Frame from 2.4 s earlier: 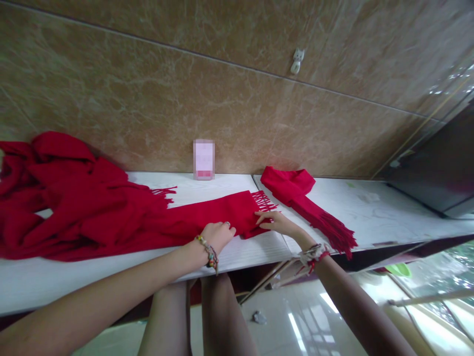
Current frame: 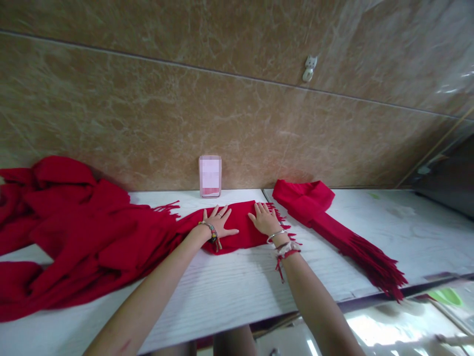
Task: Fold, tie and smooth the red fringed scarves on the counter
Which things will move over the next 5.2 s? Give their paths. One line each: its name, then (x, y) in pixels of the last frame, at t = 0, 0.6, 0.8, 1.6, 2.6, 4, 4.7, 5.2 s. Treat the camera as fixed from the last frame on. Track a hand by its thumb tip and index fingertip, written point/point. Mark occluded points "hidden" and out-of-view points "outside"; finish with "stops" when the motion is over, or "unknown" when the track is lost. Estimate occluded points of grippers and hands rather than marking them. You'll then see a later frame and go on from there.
red fringed scarf: (191, 225) (206, 232) (184, 235) (162, 230) (170, 222) (171, 225) (171, 225) (156, 241)
left hand: (237, 230)/(231, 210) (200, 234)/(202, 219) (167, 223)/(170, 210) (30, 214)/(39, 211) (188, 247)/(196, 233) (205, 237)/(205, 223) (146, 235)/(168, 221) outside/(56, 263)
right hand: (247, 215)/(252, 204) (238, 219)/(240, 207) (241, 219)/(241, 208) (230, 228)/(230, 215) (224, 237)/(208, 225) (220, 225)/(216, 227) (224, 225)/(221, 227) (228, 240)/(224, 239)

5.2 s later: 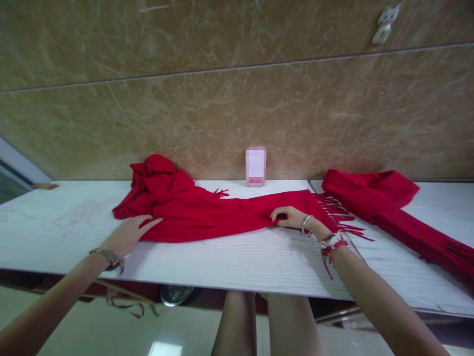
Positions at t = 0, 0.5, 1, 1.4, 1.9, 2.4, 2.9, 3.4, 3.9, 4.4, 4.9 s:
red fringed scarf: (215, 218) (217, 221) (220, 210) (221, 208) (222, 208) (224, 209) (223, 209) (222, 202) stops
left hand: (138, 235)/(162, 222) (187, 249)/(199, 220) (201, 219)/(204, 202) (204, 209)/(206, 202) (209, 202)/(213, 203) (201, 221)/(204, 225) (206, 220)/(209, 224) (233, 226)/(239, 218) (234, 238)/(245, 228) (231, 233)/(240, 225) (232, 222)/(237, 219)
right hand: (274, 224)/(270, 223) (268, 229)/(261, 222) (262, 225)/(259, 207) (262, 223)/(256, 210) (266, 218)/(258, 217) (275, 220)/(261, 219) (270, 220)/(263, 222) (270, 227)/(266, 228) (273, 220)/(267, 207) (279, 224)/(272, 207) (273, 221)/(272, 204)

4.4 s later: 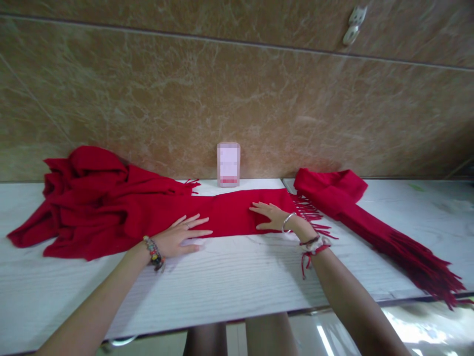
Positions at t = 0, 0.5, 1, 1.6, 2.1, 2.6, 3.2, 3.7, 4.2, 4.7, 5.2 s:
left hand: (199, 247)/(210, 234) (200, 232)/(207, 228) (182, 230)/(200, 227) (188, 227)/(199, 229) (183, 229)/(201, 230) (191, 238)/(204, 235) (206, 240)/(214, 229) (228, 226)/(236, 215) (216, 238)/(223, 220) (210, 238)/(215, 223) (209, 237)/(216, 223)
right hand: (254, 229)/(246, 210) (248, 226)/(246, 206) (250, 226)/(246, 206) (262, 238)/(255, 203) (253, 225)/(252, 199) (258, 238)/(253, 202) (250, 229)/(245, 208) unknown

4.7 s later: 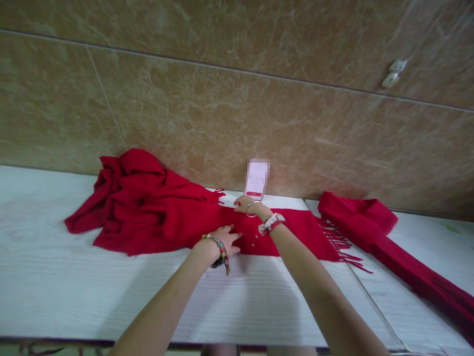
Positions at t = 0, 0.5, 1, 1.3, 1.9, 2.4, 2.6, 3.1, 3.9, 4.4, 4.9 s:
left hand: (238, 251)/(240, 236) (236, 250)/(241, 236) (237, 254)/(240, 236) (237, 255)/(239, 236) (238, 230)/(234, 224) (238, 232)/(237, 220) (243, 236)/(242, 222) (243, 247)/(240, 221) (244, 246)/(238, 221) unknown
right hand: (235, 209)/(231, 206) (235, 212)/(231, 205) (230, 206)/(229, 204) (227, 206)/(226, 200) (241, 205)/(240, 206) (241, 207)/(242, 204) (243, 208)/(241, 201) (258, 226)/(259, 212) (269, 223)/(267, 212) (284, 215)/(288, 205) (279, 220)/(277, 211)

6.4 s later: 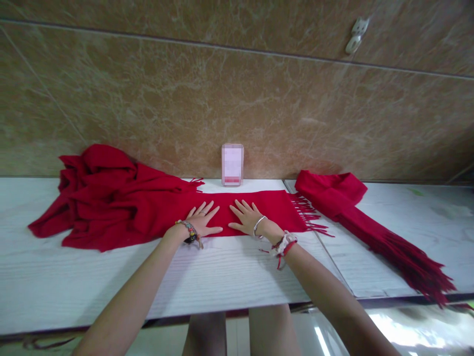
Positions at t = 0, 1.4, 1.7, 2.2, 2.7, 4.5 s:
left hand: (222, 229)/(218, 208) (213, 235)/(208, 217) (209, 235)/(208, 217) (210, 233)/(205, 216) (210, 219)/(211, 208) (209, 221)/(203, 205)
right hand: (228, 224)/(229, 207) (198, 199)/(193, 192) (194, 193)/(192, 191) (206, 195)/(207, 193) (205, 193)/(207, 192) unknown

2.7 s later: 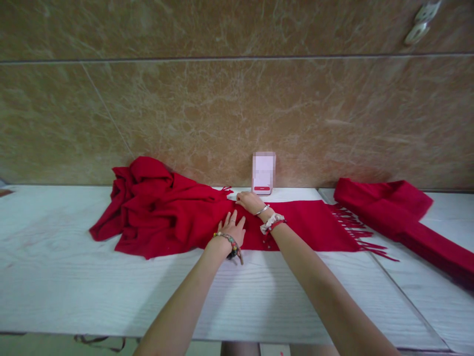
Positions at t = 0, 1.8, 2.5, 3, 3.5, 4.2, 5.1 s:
red fringed scarf: (218, 218) (218, 218) (224, 227) (226, 226) (236, 221) (292, 232) (267, 232)
left hand: (243, 230)/(243, 218) (242, 233)/(233, 215) (240, 212)/(243, 203) unknown

